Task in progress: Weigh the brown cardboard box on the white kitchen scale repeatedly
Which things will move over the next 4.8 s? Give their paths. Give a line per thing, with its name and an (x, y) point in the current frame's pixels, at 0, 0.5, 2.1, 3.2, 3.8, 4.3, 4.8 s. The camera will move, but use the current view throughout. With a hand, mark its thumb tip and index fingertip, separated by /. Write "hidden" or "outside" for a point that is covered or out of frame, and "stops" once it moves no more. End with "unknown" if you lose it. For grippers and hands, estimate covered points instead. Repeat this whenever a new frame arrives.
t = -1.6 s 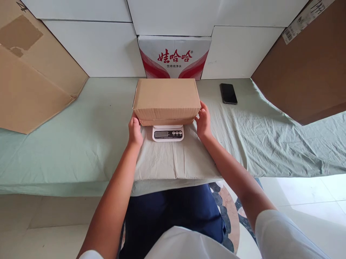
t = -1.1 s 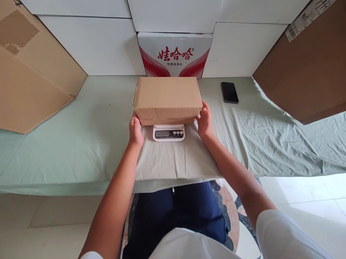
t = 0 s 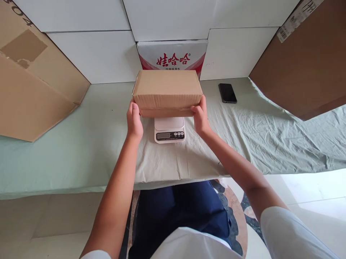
small brown cardboard box: (168, 92) (166, 84) (166, 87) (167, 99) (169, 102) stops
left hand: (132, 103)/(142, 95) (134, 88)/(145, 87) (138, 91)/(146, 89) (137, 122)/(142, 111) (139, 121)/(144, 110) (140, 121)/(143, 108) (123, 120)/(122, 105)
right hand: (192, 103)/(192, 91) (184, 84)/(187, 73) unknown

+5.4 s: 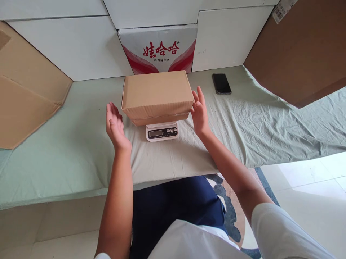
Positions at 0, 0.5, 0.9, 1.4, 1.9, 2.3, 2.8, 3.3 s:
left hand: (112, 119)/(110, 103) (117, 118)/(116, 101) (115, 122)/(127, 102) (100, 124)/(122, 101) (104, 122)/(127, 103) (115, 121)/(128, 103) (120, 121)/(131, 103) (120, 121)/(131, 103)
right hand: (197, 102)/(199, 85) (196, 103)/(195, 87) (193, 104)/(193, 88) (191, 104)/(188, 88) (190, 104)/(185, 89) (189, 105)/(189, 88) (187, 107)/(186, 90) (187, 106)/(185, 89)

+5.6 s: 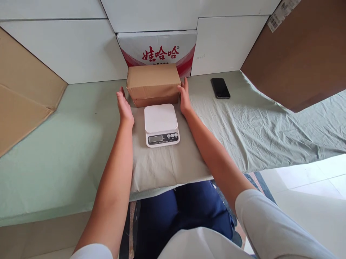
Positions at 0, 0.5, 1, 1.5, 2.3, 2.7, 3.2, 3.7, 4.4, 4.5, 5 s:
small brown cardboard box: (154, 85) (154, 85) (154, 85) (154, 85) (159, 96) (159, 101) stops
left hand: (113, 92)/(123, 85) (117, 94)/(125, 88) (119, 92)/(129, 86) (121, 92)/(134, 88) (121, 133)/(131, 109) (121, 134)/(131, 111) (122, 133)/(133, 111) (122, 133)/(131, 111) (120, 133)/(131, 111) (119, 133)/(129, 111) (109, 131)/(118, 108)
right hand: (180, 85)/(180, 75) (181, 86)/(184, 75) (181, 85)/(181, 77) (173, 87)/(173, 77) (186, 119)/(192, 91) (185, 120)/(189, 95) (185, 119)/(188, 95) (184, 118)/(187, 95) (184, 119)/(187, 95) (186, 117)/(191, 94) (200, 109)/(201, 91)

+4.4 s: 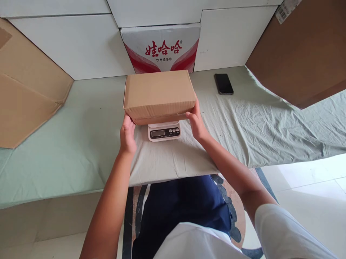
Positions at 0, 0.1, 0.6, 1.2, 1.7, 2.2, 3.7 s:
left hand: (124, 126)/(134, 106) (123, 126)/(132, 105) (113, 124)/(122, 103) (112, 124)/(121, 103) (111, 123)/(121, 103) (111, 124)/(122, 104) (118, 123)/(130, 105)
right hand: (186, 114)/(189, 90) (188, 112)/(193, 89) (201, 104)/(203, 87) (198, 106)/(199, 89) (198, 106)/(197, 90) (199, 106)/(198, 90) (196, 105)/(194, 91)

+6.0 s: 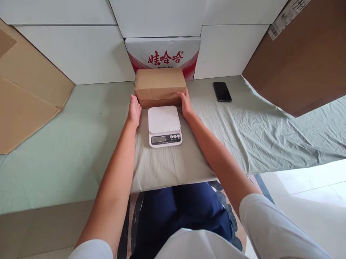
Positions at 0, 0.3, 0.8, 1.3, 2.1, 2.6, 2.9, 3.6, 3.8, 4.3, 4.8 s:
small brown cardboard box: (161, 88) (160, 88) (160, 88) (160, 88) (161, 86) (164, 91) (163, 102) stops
left hand: (130, 94)/(142, 89) (121, 92)/(133, 86) (116, 94)/(133, 89) (125, 96)/(140, 90) (129, 95)/(144, 89) (118, 125)/(136, 101) (124, 136)/(135, 113) (126, 133)/(134, 114) (125, 134)/(130, 112) (99, 132)/(106, 111) (99, 131)/(108, 110)
right hand: (179, 91)/(178, 83) (185, 89)/(188, 82) (182, 93)/(182, 85) (181, 93)/(177, 89) (181, 92)/(179, 85) (188, 106)/(189, 94) (184, 122)/(188, 103) (185, 120)/(188, 103) (187, 120)/(191, 102) (205, 109)/(208, 98) (202, 110)/(204, 100)

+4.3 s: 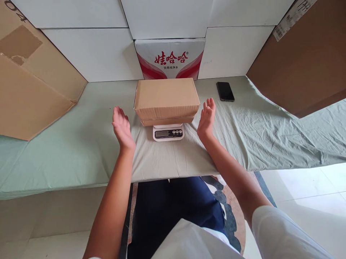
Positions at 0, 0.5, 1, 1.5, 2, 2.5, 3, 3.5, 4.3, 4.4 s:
small brown cardboard box: (167, 101) (167, 101) (167, 101) (167, 101) (167, 101) (166, 79) (163, 85) stops
left hand: (109, 124)/(116, 106) (109, 122)/(117, 105) (115, 121)/(124, 104) (115, 122)/(126, 104) (128, 127)/(138, 107) (132, 90)/(143, 82) (136, 91)/(144, 86) (135, 90)/(142, 86) (119, 92)/(130, 86) (121, 92)/(130, 86)
right hand: (207, 107)/(210, 97) (204, 108)/(206, 98) (202, 108)/(204, 98) (202, 108)/(203, 99) (192, 114)/(195, 97) (191, 87)/(196, 70) (184, 87)/(182, 80) (189, 86)/(188, 81) (199, 84)/(199, 80) (194, 84)/(193, 81)

